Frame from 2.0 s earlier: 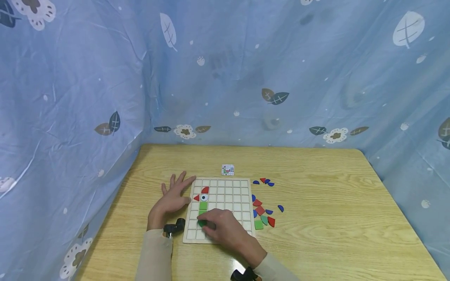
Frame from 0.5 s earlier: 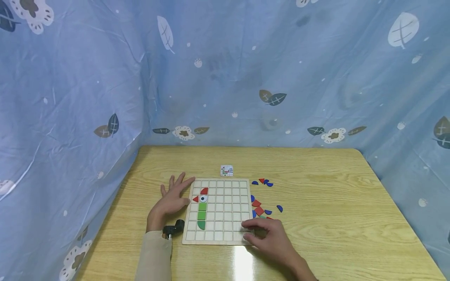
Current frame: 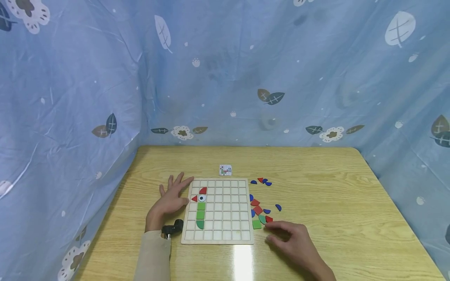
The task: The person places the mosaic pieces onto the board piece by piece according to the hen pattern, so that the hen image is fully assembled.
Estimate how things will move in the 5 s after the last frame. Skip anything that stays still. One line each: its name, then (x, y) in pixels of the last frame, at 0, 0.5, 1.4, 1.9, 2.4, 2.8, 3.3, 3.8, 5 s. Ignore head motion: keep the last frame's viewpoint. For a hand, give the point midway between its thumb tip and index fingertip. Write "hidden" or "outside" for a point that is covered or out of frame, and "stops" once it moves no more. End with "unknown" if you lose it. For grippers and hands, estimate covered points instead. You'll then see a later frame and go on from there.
green square piece: (257, 224) (257, 224) (258, 225) (249, 224) (232, 220) (220, 222) (211, 224) stops
right hand: (267, 234) (263, 228) (260, 227) (253, 225) (236, 222) (222, 223) (211, 225) (208, 225) (260, 219)

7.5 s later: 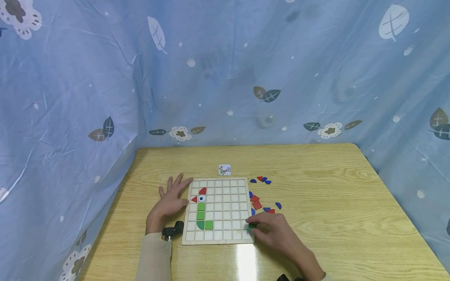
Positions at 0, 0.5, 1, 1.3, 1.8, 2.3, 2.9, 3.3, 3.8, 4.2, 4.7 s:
green quarter-circle piece: (251, 227) (238, 225) (227, 225) (221, 225) stops
right hand: (251, 229) (237, 227) (224, 226) (218, 227) (213, 226) (215, 224) (227, 226) (256, 224) (280, 219) (274, 213) (273, 218)

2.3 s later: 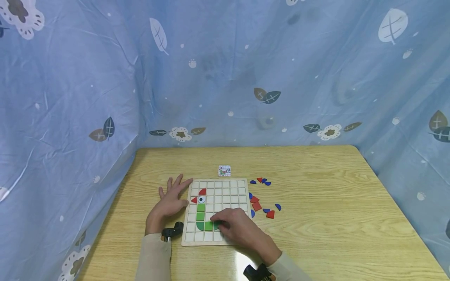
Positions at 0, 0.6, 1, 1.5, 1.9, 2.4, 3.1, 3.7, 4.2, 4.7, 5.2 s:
red quarter-circle piece: (271, 215) (271, 215) (271, 215) (271, 215) (270, 215) (271, 218) (268, 223) (267, 223) (246, 216) (221, 215) (210, 215)
right hand: (214, 225) (226, 227) (255, 225) (279, 220) (273, 214) (273, 220) (266, 225) (269, 224) (248, 218) (222, 215) (210, 216)

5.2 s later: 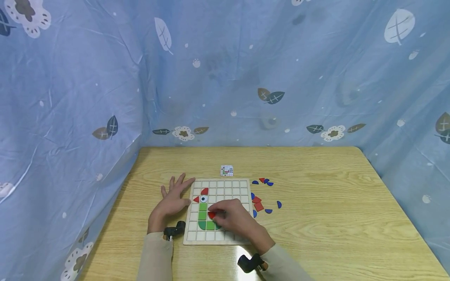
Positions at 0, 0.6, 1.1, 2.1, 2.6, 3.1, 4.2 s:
red square piece: (259, 207) (259, 207) (259, 207) (261, 211) (262, 211) (260, 211) (221, 215)
right hand: (211, 216) (208, 216) (226, 216) (265, 212) (263, 212) (261, 212) (222, 215)

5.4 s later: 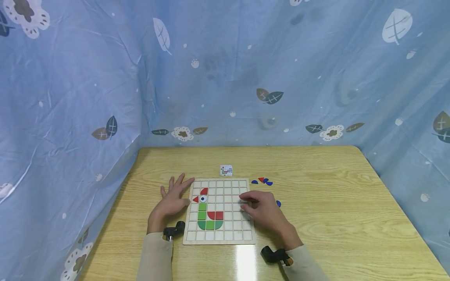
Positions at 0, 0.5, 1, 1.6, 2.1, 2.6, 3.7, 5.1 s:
red quarter-circle piece: hidden (259, 202) (262, 201) (258, 202) (240, 210) (228, 214) stops
right hand: (241, 205) (258, 206) (260, 203) (257, 203) (238, 212) (225, 216) (256, 187) (260, 181)

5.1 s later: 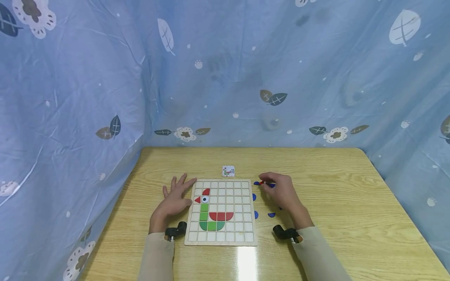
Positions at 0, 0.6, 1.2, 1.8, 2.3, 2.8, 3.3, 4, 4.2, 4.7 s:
red triangle piece: (262, 183) (243, 212) (214, 233) (212, 236) stops
blue semicircle piece: (271, 215) (271, 215) (271, 215) (271, 215) (271, 215) (271, 215) (271, 215) (271, 213) (267, 209) (237, 208)
right hand: (262, 182) (244, 213) (212, 236) (207, 240) (209, 243) (244, 224) (273, 214) (271, 214) (266, 210) (237, 209)

